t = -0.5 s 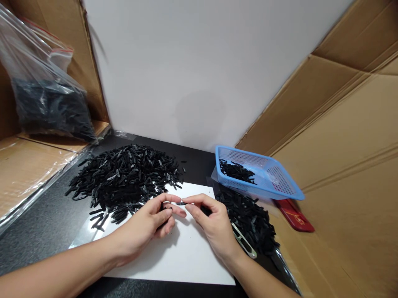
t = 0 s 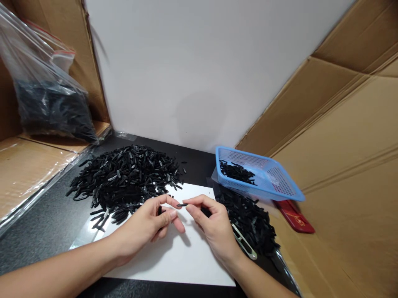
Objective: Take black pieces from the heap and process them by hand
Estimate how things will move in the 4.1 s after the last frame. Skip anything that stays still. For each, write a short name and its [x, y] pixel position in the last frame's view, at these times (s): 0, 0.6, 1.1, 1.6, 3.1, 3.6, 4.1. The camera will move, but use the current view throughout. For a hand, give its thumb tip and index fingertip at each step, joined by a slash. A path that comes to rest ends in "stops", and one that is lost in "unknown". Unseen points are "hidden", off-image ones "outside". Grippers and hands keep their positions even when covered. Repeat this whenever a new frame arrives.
small black plastic piece: [182, 204] [181, 208] [180, 210] [179, 212] [180, 204] [181, 204] [183, 208]
handful of black plastic pieces: [206, 212] [205, 216] [203, 224] [199, 226] [209, 212] [206, 215] hidden
left hand: [184, 207]/[181, 210] [181, 202]/[176, 218] [177, 209]/[174, 223] [174, 215]/[170, 227] [179, 201]/[176, 212] [179, 201]/[179, 209] [182, 207]/[179, 215]
right hand: [186, 205]/[182, 206] [185, 208]/[181, 208] [186, 213]/[178, 214] [186, 215]/[177, 218] [192, 199]/[189, 207] [187, 203]/[187, 214] [188, 202]/[186, 213]

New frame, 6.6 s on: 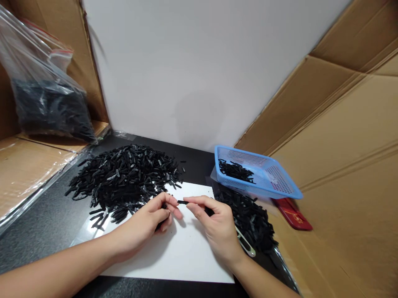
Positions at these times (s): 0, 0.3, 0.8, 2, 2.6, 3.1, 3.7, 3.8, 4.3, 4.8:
small black plastic piece: hidden hidden [176, 207] [185, 202] [181, 210] [182, 208] [181, 210] [182, 210] hidden hidden
handful of black plastic pieces: [209, 211] [209, 211] [207, 220] [208, 207] [204, 213] [205, 212] [207, 215] [207, 215] [203, 224] [194, 221]
left hand: [175, 211]/[177, 207] [181, 206]/[180, 205] [181, 200]/[178, 206] [183, 202]/[179, 204] [183, 205]/[176, 219] [184, 206]/[181, 220] [177, 193]/[178, 221] [177, 193]/[176, 218] [177, 196]/[176, 201] [173, 195]/[176, 195]
right hand: [187, 203]/[182, 201] [187, 202]/[182, 202] [195, 196]/[201, 210] [188, 199]/[185, 204] [183, 206]/[180, 210] [186, 202]/[189, 214] [186, 206]/[183, 213] [186, 206]/[184, 212] [191, 198]/[196, 216] [175, 212]/[173, 209]

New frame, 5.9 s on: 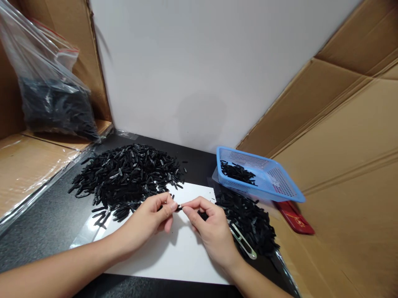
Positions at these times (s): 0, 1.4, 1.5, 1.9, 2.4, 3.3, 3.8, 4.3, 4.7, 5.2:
small black plastic piece: [178, 208] [183, 204] [183, 203] [188, 201] hidden hidden hidden hidden hidden hidden
small black plastic piece: hidden hidden hidden [176, 198] [181, 200] [186, 202] hidden hidden hidden hidden
small black plastic piece: hidden hidden hidden hidden hidden hidden [165, 221] [173, 216] [180, 212] [184, 207]
left hand: [182, 200]/[170, 215] [183, 200]/[180, 208] [181, 199]/[182, 207] [180, 196]/[180, 200] [182, 198]/[175, 209] [182, 210]/[183, 207] [174, 204]/[179, 197] [170, 216]/[179, 193] [173, 209]/[181, 194] [184, 204]/[185, 201]
right hand: [184, 206]/[182, 211] [186, 204]/[183, 204] [187, 203]/[184, 204] [191, 199]/[190, 201] [199, 196]/[201, 210] [188, 202]/[185, 199] [195, 198]/[195, 208] [179, 217]/[176, 212] [184, 214]/[180, 214] [187, 209]/[184, 208]

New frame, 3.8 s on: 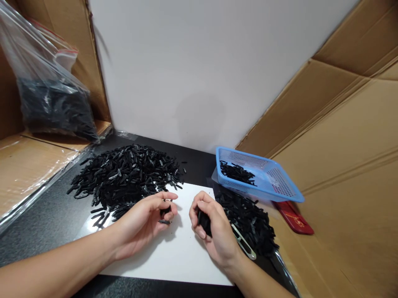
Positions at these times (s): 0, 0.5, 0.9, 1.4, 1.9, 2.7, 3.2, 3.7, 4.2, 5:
small black plastic piece: [164, 222] [172, 217] [178, 213] [182, 208] hidden hidden hidden hidden hidden hidden
left hand: [172, 205]/[178, 197] [169, 216]/[178, 194] [172, 210]/[180, 195] [183, 204]/[184, 202] [181, 203]/[180, 202] [176, 206]/[180, 197] [180, 197]/[177, 211] [185, 204]/[174, 218] [184, 205]/[176, 219] [184, 206]/[178, 220]
right hand: [194, 199]/[194, 209] [178, 218]/[175, 213] [183, 214]/[179, 214] [186, 209]/[183, 209] [237, 199]/[234, 206] [182, 208]/[182, 215] [187, 204]/[187, 211] [188, 201]/[186, 208] [187, 211]/[182, 210] [184, 212]/[179, 214]

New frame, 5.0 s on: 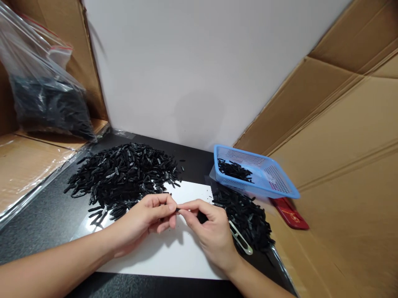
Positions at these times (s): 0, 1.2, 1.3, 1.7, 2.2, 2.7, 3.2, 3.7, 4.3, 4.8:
small black plastic piece: hidden [177, 202] [178, 203] [180, 202] [181, 203] [180, 204] [181, 205] [177, 204] [176, 208] [177, 212]
left hand: [182, 203]/[175, 217] [183, 204]/[182, 204] [182, 205]/[181, 207] [181, 199]/[182, 201] [182, 199]/[182, 212] [180, 198]/[181, 214] [180, 201]/[177, 213] [180, 203]/[173, 212] [177, 209]/[170, 215] [177, 212]/[172, 219]
right hand: [181, 209]/[176, 212] [190, 197]/[190, 203] [183, 204]/[179, 198] [185, 204]/[178, 201] [185, 204]/[180, 200] [184, 206]/[181, 204] [186, 207]/[180, 201] [187, 207]/[179, 209] [184, 210]/[177, 213] [186, 210]/[178, 218]

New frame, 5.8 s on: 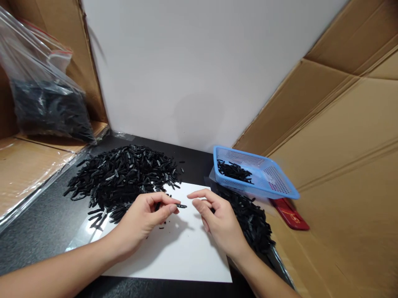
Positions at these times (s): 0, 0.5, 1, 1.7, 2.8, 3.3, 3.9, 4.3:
small black plastic piece: hidden hidden [174, 211] [181, 204] hidden hidden hidden hidden
small black plastic piece: hidden hidden hidden hidden [177, 200] [181, 205] [185, 204] [229, 155]
left hand: [180, 205]/[180, 210] [170, 211]/[179, 198] [182, 201]/[178, 201] [178, 205]/[176, 204] [178, 201]/[174, 202] [174, 203]/[173, 206] [165, 196]/[162, 197] [160, 177]/[148, 190]
right hand: [192, 200]/[186, 198] [188, 203]/[183, 205] [203, 195]/[207, 208] [185, 202]/[184, 210] [203, 191]/[208, 208] [185, 203]/[181, 205] [189, 198]/[186, 206] [229, 154]/[225, 158]

